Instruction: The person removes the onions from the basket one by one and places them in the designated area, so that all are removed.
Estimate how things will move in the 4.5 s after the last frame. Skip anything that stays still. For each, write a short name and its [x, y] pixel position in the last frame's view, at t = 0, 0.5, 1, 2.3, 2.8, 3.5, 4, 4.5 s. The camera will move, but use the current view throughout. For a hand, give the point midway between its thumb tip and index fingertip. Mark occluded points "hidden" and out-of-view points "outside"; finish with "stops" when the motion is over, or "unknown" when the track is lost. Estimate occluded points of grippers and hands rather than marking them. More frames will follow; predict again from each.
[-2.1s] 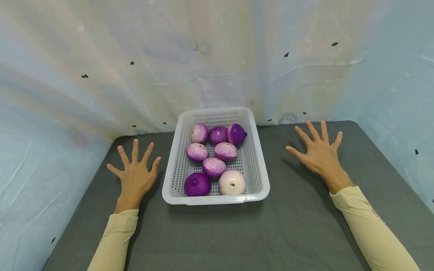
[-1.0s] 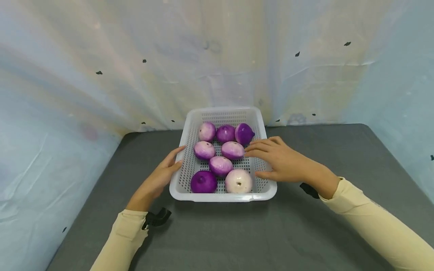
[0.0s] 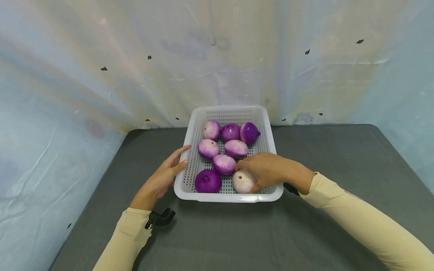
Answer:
pale pink peeled onion: [245, 181] [247, 165] [255, 162] [263, 146] [268, 136] [294, 132] [293, 141] [293, 143]
right hand: [240, 184] [241, 167] [250, 164] [266, 150] [271, 139] [293, 132] [292, 141] [292, 143]

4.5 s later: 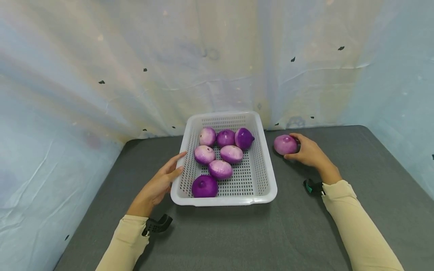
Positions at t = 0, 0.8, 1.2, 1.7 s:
right hand: [286, 146] [286, 140] [259, 132] [241, 134]

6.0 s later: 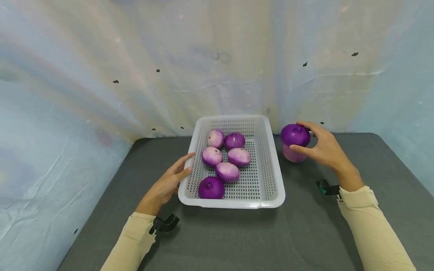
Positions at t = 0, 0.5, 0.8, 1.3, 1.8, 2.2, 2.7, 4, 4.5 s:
dark purple peeled onion: [295, 136] [305, 135] [313, 135] [321, 140] [323, 142] [322, 147] stops
right hand: [292, 137] [302, 135] [310, 134] [317, 139] [320, 141] [320, 146] [318, 147] [260, 141] [238, 155]

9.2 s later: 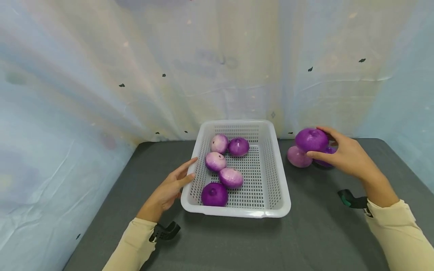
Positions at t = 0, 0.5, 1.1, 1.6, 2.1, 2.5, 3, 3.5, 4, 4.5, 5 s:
purple and white peeled onion: [312, 141] [337, 144] [353, 145] [353, 150] [348, 154] stops
right hand: [311, 141] [339, 143] [356, 143] [356, 149] [351, 152] [348, 154] [348, 153] [321, 135] [274, 147] [252, 164] [238, 171]

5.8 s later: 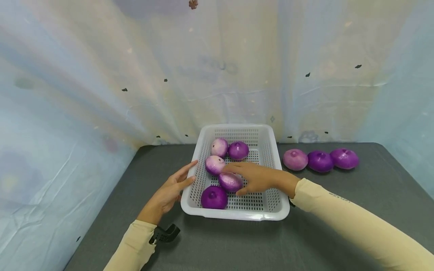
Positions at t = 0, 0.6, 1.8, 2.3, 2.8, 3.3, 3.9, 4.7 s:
purple and white peeled onion: [231, 182] [233, 181] [233, 171] [232, 172] [231, 171] stops
right hand: [226, 185] [229, 185] [227, 173] stops

